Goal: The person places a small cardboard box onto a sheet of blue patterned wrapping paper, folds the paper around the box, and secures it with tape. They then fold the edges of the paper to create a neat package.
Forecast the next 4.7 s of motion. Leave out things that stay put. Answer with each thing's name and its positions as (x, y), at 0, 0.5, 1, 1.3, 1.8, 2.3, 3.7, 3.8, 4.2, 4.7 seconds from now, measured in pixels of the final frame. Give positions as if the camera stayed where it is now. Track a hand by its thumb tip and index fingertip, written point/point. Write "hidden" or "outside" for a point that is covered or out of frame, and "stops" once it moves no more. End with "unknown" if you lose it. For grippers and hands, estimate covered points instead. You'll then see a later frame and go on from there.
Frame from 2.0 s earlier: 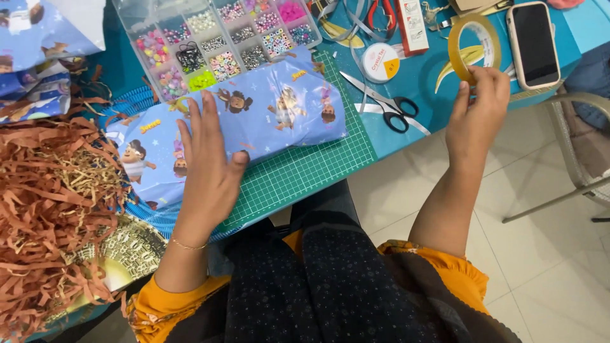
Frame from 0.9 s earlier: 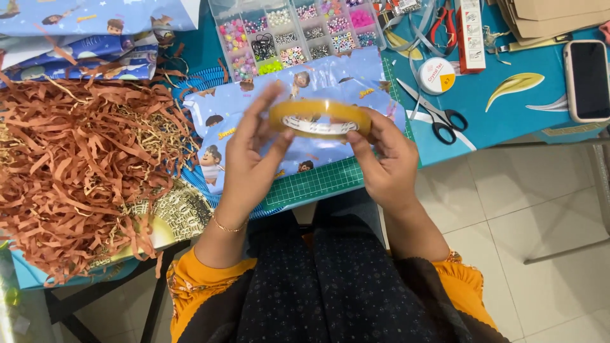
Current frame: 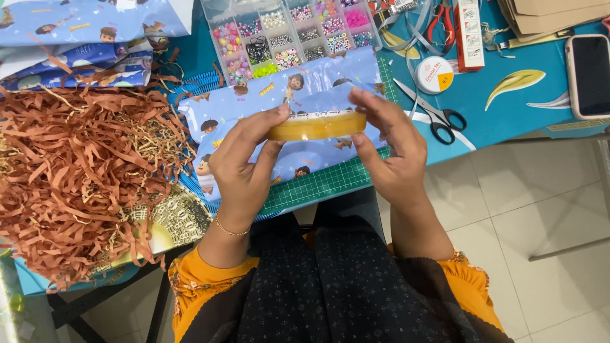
roll of clear yellowish tape: (315, 123) (306, 143) (317, 190) (315, 207) (314, 236) (312, 219) (312, 231) (313, 230) (300, 234) (303, 230)
black-handled scissors: (432, 113) (432, 113) (432, 113) (432, 113) (432, 113) (432, 113) (446, 199) (408, 205) (403, 203) (398, 209)
left hand: (279, 132)/(282, 113) (279, 135)/(286, 116) (291, 176)/(306, 168) (305, 227)/(269, 166) (323, 205)/(323, 202) (315, 241)/(313, 238) (284, 216)/(324, 166) (290, 214)/(329, 168) (289, 214)/(326, 170) (319, 208)/(330, 162)
right hand: (356, 134)/(366, 97) (346, 138)/(327, 130) (375, 148)/(364, 140) (325, 188)/(320, 177) (326, 221)/(330, 194) (305, 251)/(303, 239) (457, 227)/(445, 172) (433, 236)/(409, 195) (433, 234)/(407, 191) (433, 229)/(406, 196)

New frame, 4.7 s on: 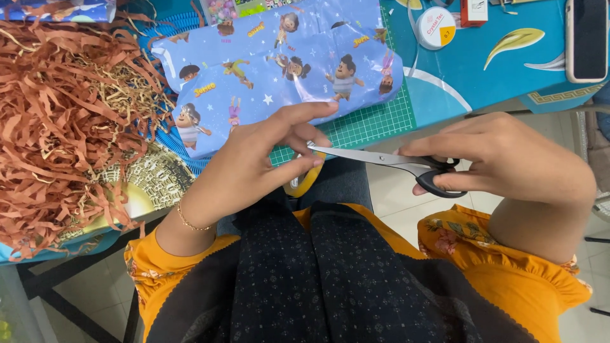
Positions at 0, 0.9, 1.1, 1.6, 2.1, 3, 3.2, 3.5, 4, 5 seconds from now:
roll of clear yellowish tape: (304, 173) (303, 153) (304, 153) (295, 162) (296, 147) (303, 154) (321, 150) (502, 68) (493, 57) (493, 57)
black-handled scissors: (398, 163) (383, 161) (373, 160) (373, 156) (459, 70) stops
left hand: (315, 161)/(329, 108) (316, 135)/(305, 61) (318, 138)/(311, 66) (317, 149)/(307, 84) (292, 134)/(279, 98) (260, 136)/(236, 89) (273, 147)/(246, 95) (283, 143)/(265, 83) (295, 150)/(268, 88) (244, 119)/(168, 63)
right hand: (431, 186)/(404, 153) (404, 194)/(392, 151) (391, 185)/(379, 150) (400, 171)/(384, 148) (472, 83)/(482, 65) (323, 133)/(319, 128) (342, 132)/(338, 125) (534, 59)/(537, 54) (353, 124)/(350, 91) (345, 108)/(346, 91)

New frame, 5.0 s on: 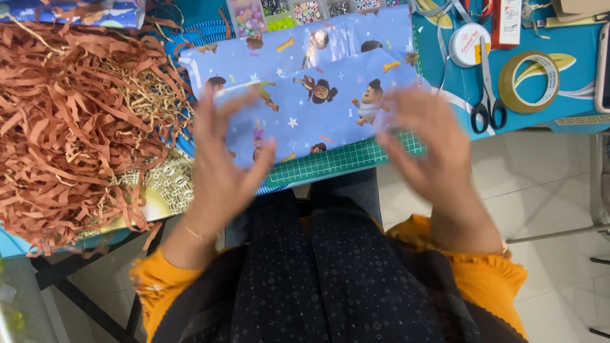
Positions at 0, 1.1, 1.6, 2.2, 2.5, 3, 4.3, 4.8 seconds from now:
left hand: (273, 138)/(206, 87) (274, 76)/(257, 1) (259, 46)/outside (263, 49)/outside (262, 48)/outside (263, 48)/outside (264, 47)/outside (264, 48)/outside
right hand: (378, 136)/(382, 120) (357, 35)/outside (356, 33)/outside (316, 20)/(320, 20) (317, 27)/(314, 27) (335, 27)/(330, 24) (331, 33)/(325, 25) outside

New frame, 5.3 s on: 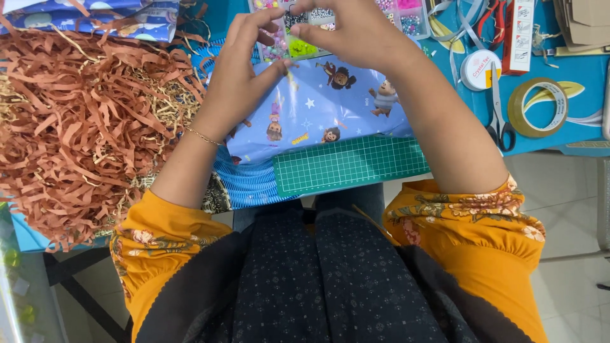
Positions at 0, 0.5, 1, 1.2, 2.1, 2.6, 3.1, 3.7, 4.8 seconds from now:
cardboard box wrapped in blue patterned paper: (322, 103) (324, 103) (323, 103) (323, 104) (322, 104) (320, 103) (325, 100) (317, 102) (292, 99)
left hand: (288, 61)/(282, 13) (278, 70)/(264, 51) (274, 64)/(268, 69) (276, 67)/(269, 52) (276, 67)/(276, 56) (277, 66)/(270, 62) (226, 197)/(247, 168) (306, 206)/(305, 167) (273, 157)/(261, 131)
right hand: (296, 29)/(294, 11) (327, 40)/(331, 36) (296, 57)/(305, 57) (295, 57)/(304, 57) (306, 62)/(310, 40) (308, 63)/(297, 53) (379, 104)/(372, 25) (338, 151)/(316, 68) (312, 169)/(320, 151)

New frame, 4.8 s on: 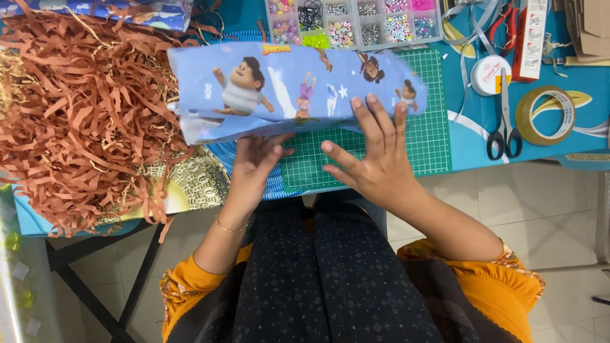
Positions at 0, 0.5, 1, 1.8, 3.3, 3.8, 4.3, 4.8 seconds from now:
cardboard box wrapped in blue patterned paper: (300, 91) (343, 104) (395, 121) (401, 106) (328, 107) (335, 105) (328, 101) (341, 107)
left hand: (277, 149)/(267, 123) (298, 162)/(285, 128) (328, 151)/(300, 108) (336, 156)/(300, 107) (308, 177)/(244, 125) (323, 150)/(295, 112) (322, 149)/(316, 99) (324, 143)/(305, 107)
right hand: (316, 163)/(326, 143) (359, 173)/(403, 123) (429, 252)/(545, 187) (453, 172)/(516, 107) (350, 141)/(349, 109) (351, 148)/(351, 109) (347, 165)/(326, 140) (400, 121)/(403, 82)

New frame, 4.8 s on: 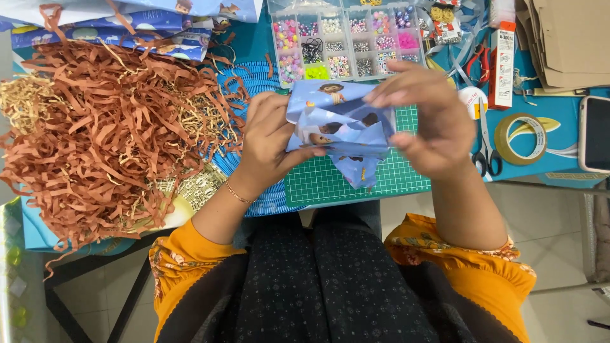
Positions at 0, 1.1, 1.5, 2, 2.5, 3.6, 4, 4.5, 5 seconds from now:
cardboard box wrapped in blue patterned paper: (340, 124) (320, 123) (323, 107) (279, 86) (272, 91) (338, 118) (327, 116) (322, 107) (323, 132)
left hand: (325, 155)/(308, 124) (275, 147)/(248, 112) (301, 145)/(253, 106) (234, 86)/(261, 88) (258, 130)/(276, 121) (319, 146)/(278, 76) (310, 184)/(236, 87) (364, 186)/(334, 178) (288, 159)/(272, 140)
right hand: (391, 133)/(393, 101) (354, 138)/(343, 71) (350, 109)/(337, 82) (408, 114)/(399, 111) (357, 122)/(358, 119) (376, 153)/(400, 61) (340, 160)/(363, 96) (343, 156)/(343, 111) (338, 180)/(332, 136)

